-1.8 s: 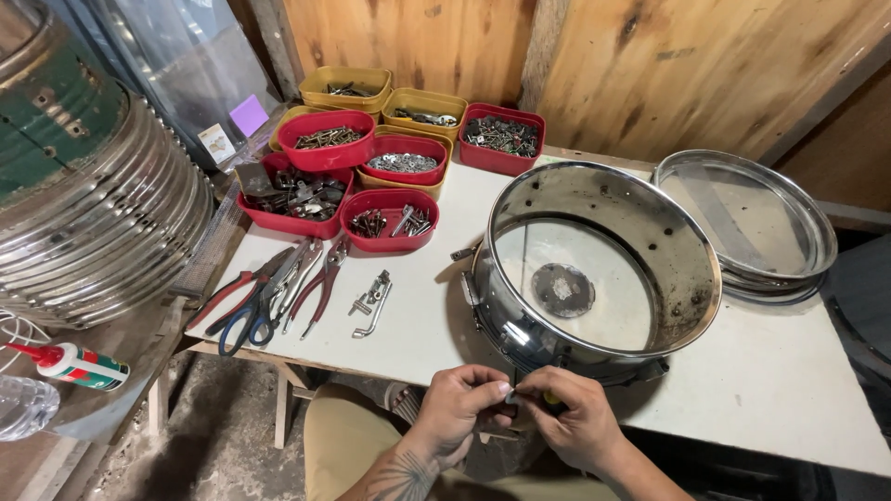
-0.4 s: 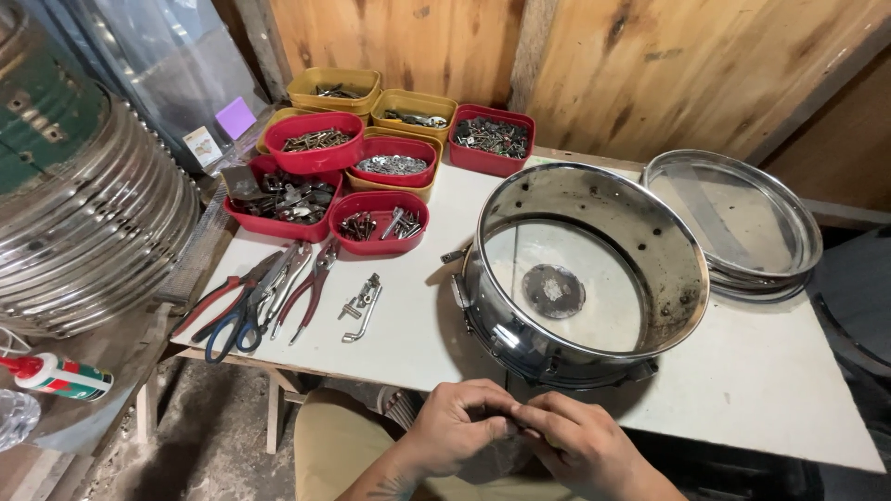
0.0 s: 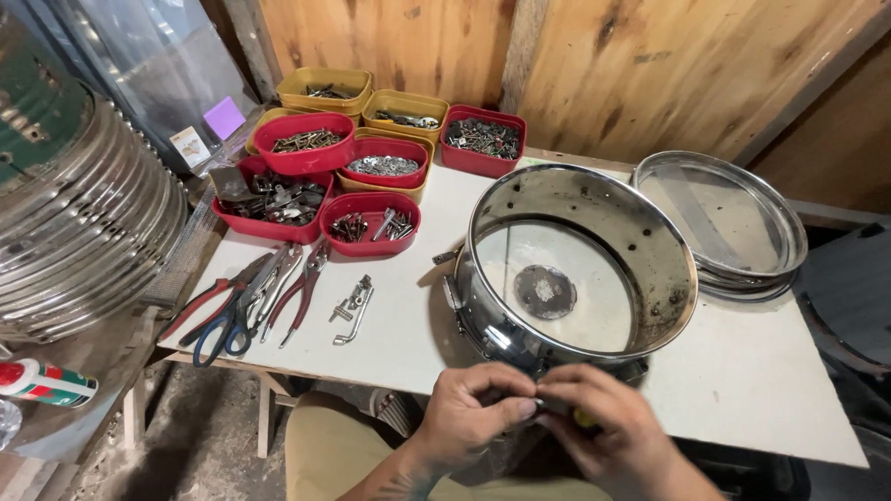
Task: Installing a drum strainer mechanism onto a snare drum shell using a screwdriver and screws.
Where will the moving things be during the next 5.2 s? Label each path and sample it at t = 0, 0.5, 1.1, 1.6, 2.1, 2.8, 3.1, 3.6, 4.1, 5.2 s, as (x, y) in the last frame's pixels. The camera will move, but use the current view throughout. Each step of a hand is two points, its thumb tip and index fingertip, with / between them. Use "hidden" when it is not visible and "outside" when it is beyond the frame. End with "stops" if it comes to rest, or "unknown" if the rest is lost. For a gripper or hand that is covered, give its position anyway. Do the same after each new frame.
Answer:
black and yellow screwdriver: (582, 416) (574, 248) (562, 317) (563, 321) (564, 228) (468, 323) (484, 320) stops
left hand: (534, 405)/(534, 393) (511, 306)/(502, 304) (503, 358)/(487, 344) (510, 355)/(489, 343) (568, 316)/(541, 294) (504, 361)/(469, 350) (514, 353)/(491, 326) (508, 349)/(497, 335) stops
right hand: (542, 419)/(537, 393) (565, 251)/(564, 242) (519, 311)/(512, 314) (516, 314)/(506, 312) (517, 188)/(522, 187) (514, 314)/(517, 316) (516, 320)/(516, 319) (522, 321)/(509, 316) stops

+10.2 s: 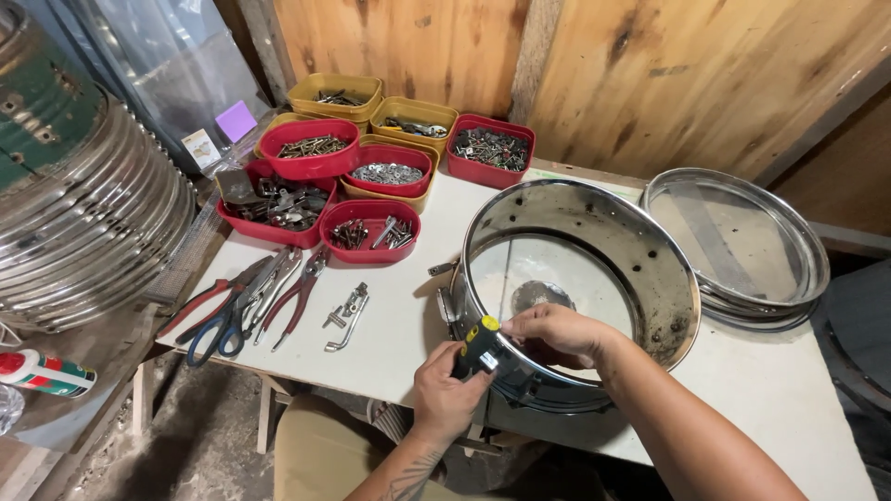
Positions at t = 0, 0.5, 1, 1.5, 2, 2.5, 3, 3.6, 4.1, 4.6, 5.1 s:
small screw with washer: hidden hidden (505, 325) (504, 318) (503, 303) (502, 327) (501, 328) (506, 331) (511, 333) (507, 334) hidden
right hand: (504, 330)/(499, 348) (511, 344)/(503, 353) (515, 325)/(502, 331) (512, 323)/(501, 317) (508, 315)/(496, 296) (508, 335)/(498, 327) (505, 335)/(499, 329) (507, 337)/(494, 336) (508, 346)/(495, 344) (508, 348)/(490, 341) (505, 340)/(488, 340)

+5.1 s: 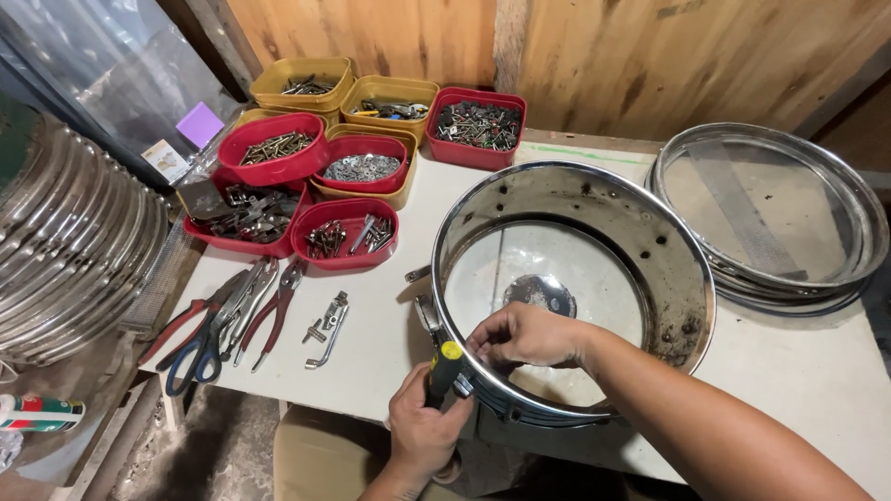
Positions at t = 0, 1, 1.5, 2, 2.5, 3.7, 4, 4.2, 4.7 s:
right hand: (486, 358)/(468, 358) (490, 353)/(477, 354) (490, 357)/(480, 354) (494, 359)/(471, 344) (488, 355)/(473, 346) (489, 354)/(478, 340) stops

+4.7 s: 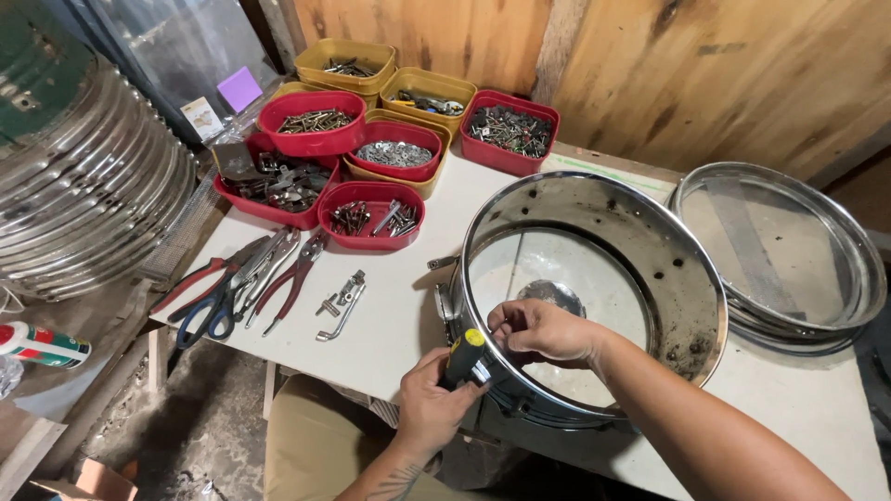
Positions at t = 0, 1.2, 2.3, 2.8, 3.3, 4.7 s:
black and yellow screwdriver: (464, 358) (466, 361) (465, 360) (468, 359) (464, 358) (437, 329)
left hand: (487, 382)/(480, 362) (479, 378)/(475, 363) (484, 379)/(476, 367) (485, 380)/(478, 360) (488, 374)/(482, 358) (469, 376)/(443, 346)
right hand: (511, 349)/(498, 334) (504, 348)/(493, 347) (506, 353)/(500, 350) (506, 349)/(498, 349) (512, 356)/(502, 351) (509, 350)/(492, 349)

